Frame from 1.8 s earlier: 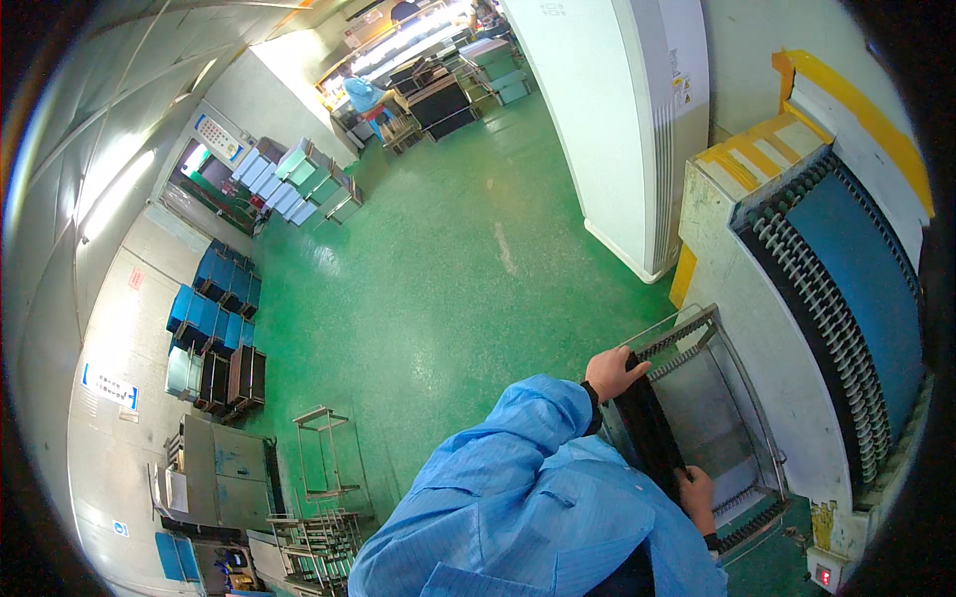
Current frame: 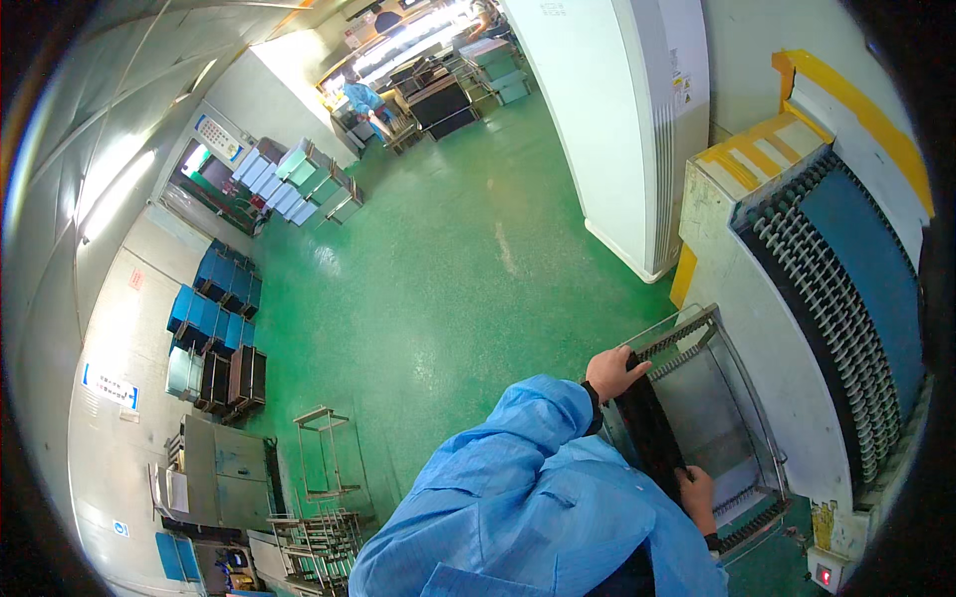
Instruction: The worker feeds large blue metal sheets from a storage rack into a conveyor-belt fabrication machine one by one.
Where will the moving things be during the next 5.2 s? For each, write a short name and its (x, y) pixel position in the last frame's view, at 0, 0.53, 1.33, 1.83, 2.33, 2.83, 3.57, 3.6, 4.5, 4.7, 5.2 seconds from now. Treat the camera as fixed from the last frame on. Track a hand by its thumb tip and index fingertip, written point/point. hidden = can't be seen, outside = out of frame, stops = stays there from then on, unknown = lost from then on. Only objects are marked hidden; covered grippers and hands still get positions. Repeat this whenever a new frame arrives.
large blue metal sheet: hidden hidden (654, 429) (668, 442) (800, 398) (828, 355) (848, 343) (848, 343) (858, 330) (861, 329) (861, 317)
left hand: (648, 365)/(626, 361) (648, 365)/(626, 362) (633, 353)/(624, 361) (635, 354)/(626, 361) (637, 355)/(627, 359) (628, 354)/(619, 360) stops
right hand: (677, 473)/(683, 472) (678, 473)/(685, 472) (682, 473)/(688, 475) (699, 477)/(709, 479) (818, 484)/(823, 479) (810, 453)/(814, 449) (824, 389)/(821, 385) (825, 388)/(820, 384) (830, 363)/(812, 349) (837, 361)/(824, 349) (831, 369)/(847, 360)

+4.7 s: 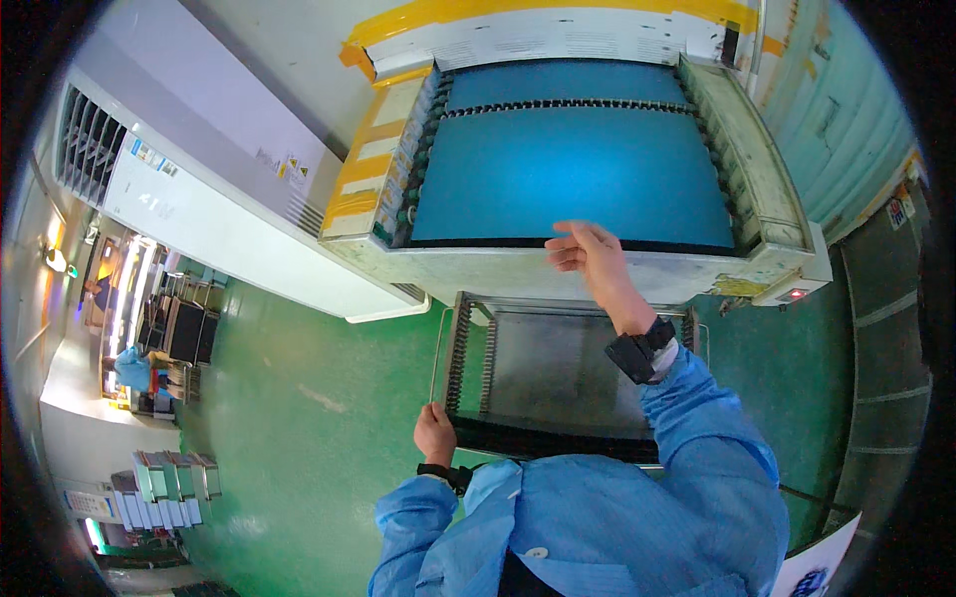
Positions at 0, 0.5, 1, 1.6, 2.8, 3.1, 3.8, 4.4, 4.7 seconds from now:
large blue metal sheet: (572, 173) (566, 163) (566, 158) (531, 150) stops
right hand: (577, 222)/(559, 227) (585, 226)/(593, 202) (587, 220)/(593, 195) (543, 390)/(544, 371) (558, 420)/(566, 417) (560, 424)/(566, 416) (566, 420)/(568, 413) stops

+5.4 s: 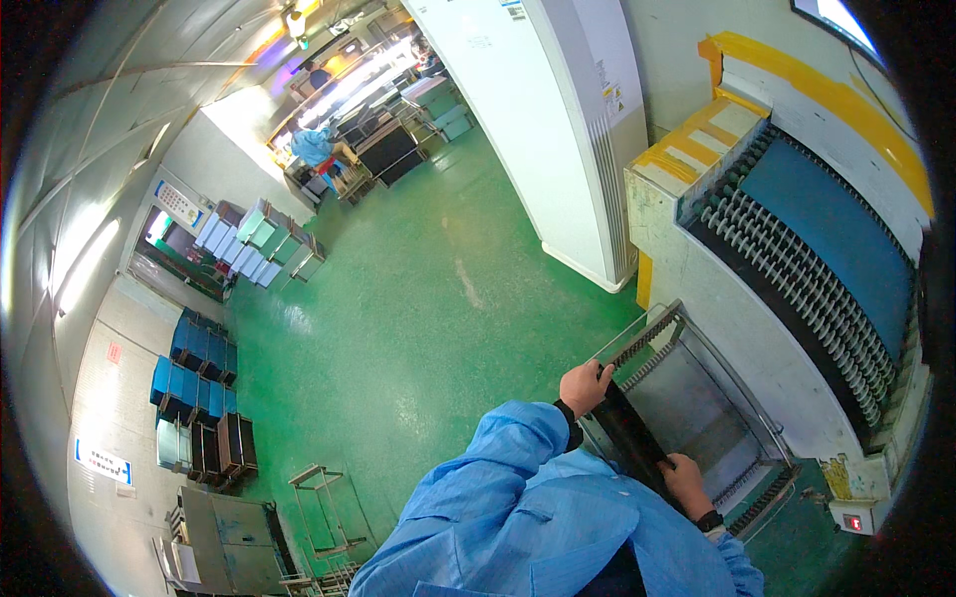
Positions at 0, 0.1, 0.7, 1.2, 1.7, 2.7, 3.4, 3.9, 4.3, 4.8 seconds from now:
large blue metal sheet: hidden hidden hidden hidden hidden (651, 442) (809, 318) (811, 325) (821, 302) (828, 290)
left hand: (612, 367)/(596, 376) (612, 367)/(596, 375) (612, 367)/(595, 376) (612, 367)/(596, 375) (613, 367)/(597, 376) (599, 369)/(593, 375) (605, 372)/(599, 377) (591, 368)/(583, 376) stops
right hand: (662, 466)/(665, 460) (661, 466)/(665, 460) (661, 465)/(665, 459) (662, 464)/(666, 459) (663, 464)/(667, 460) (693, 467)/(705, 464) (819, 436)/(822, 431) (796, 393)/(794, 394) (798, 364)/(778, 369) (803, 330)/(797, 324)

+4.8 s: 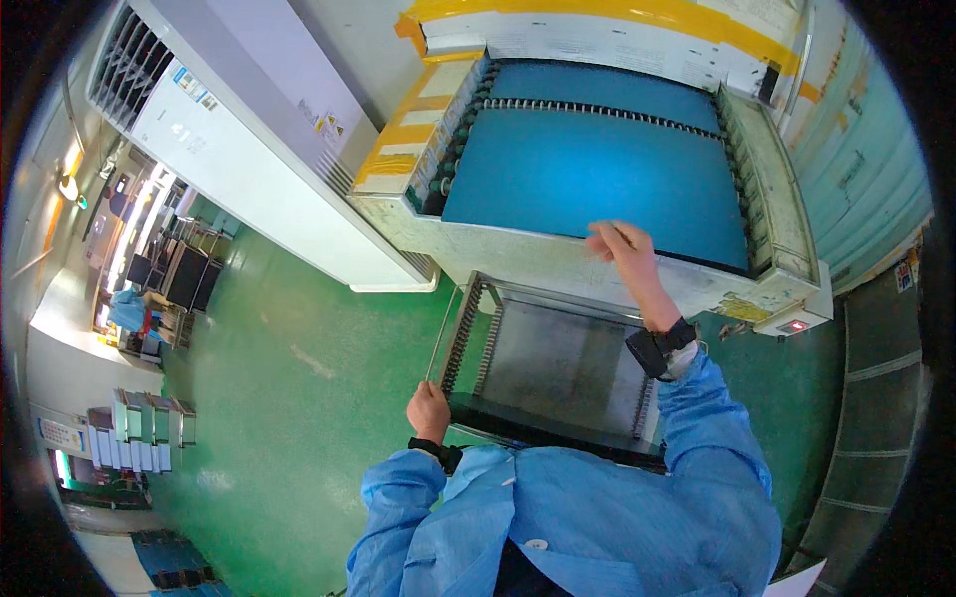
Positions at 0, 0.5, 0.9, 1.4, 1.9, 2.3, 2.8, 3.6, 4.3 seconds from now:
large blue metal sheet: (600, 179) (600, 173) (598, 167) (598, 167) (561, 172) stops
right hand: (602, 227)/(593, 225) (595, 241)/(598, 212) (596, 236)/(599, 208) (595, 229)/(599, 205) (547, 432)/(546, 411) (559, 428)/(557, 419) (562, 418)/(565, 412) (567, 421)/(570, 417) (581, 423)/(593, 414)

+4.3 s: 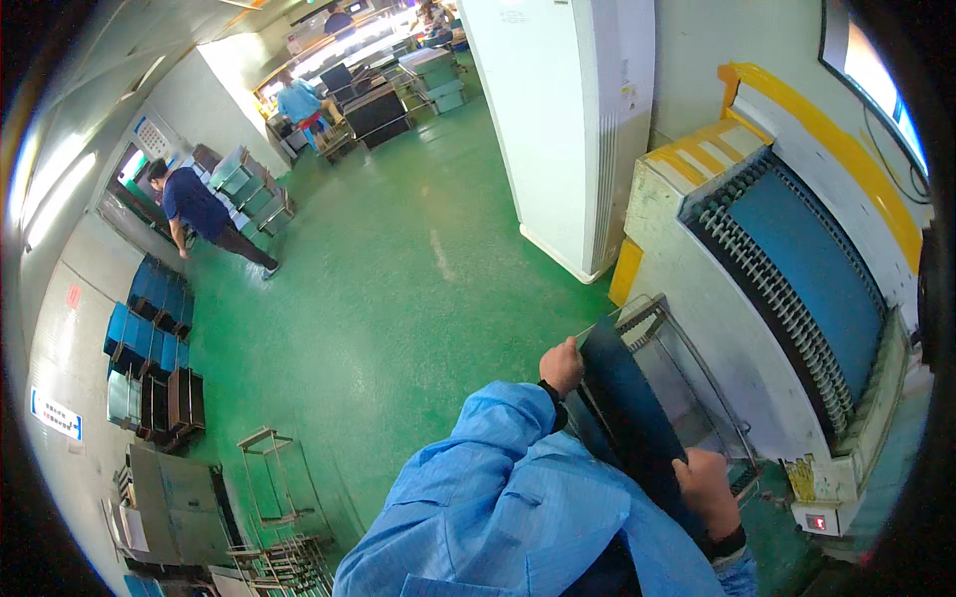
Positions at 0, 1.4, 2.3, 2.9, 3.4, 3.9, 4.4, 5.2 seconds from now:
large blue metal sheet: (639, 418) (770, 349) (778, 341) (783, 337) (787, 335) (789, 331) (793, 326) (795, 320)
right hand: (676, 463)/(684, 465) (748, 415)/(749, 415) (755, 398)/(739, 397) (762, 390)/(747, 391) (766, 386)/(749, 387) (768, 379)/(751, 383) (772, 373)/(758, 378) (773, 367)/(763, 372)

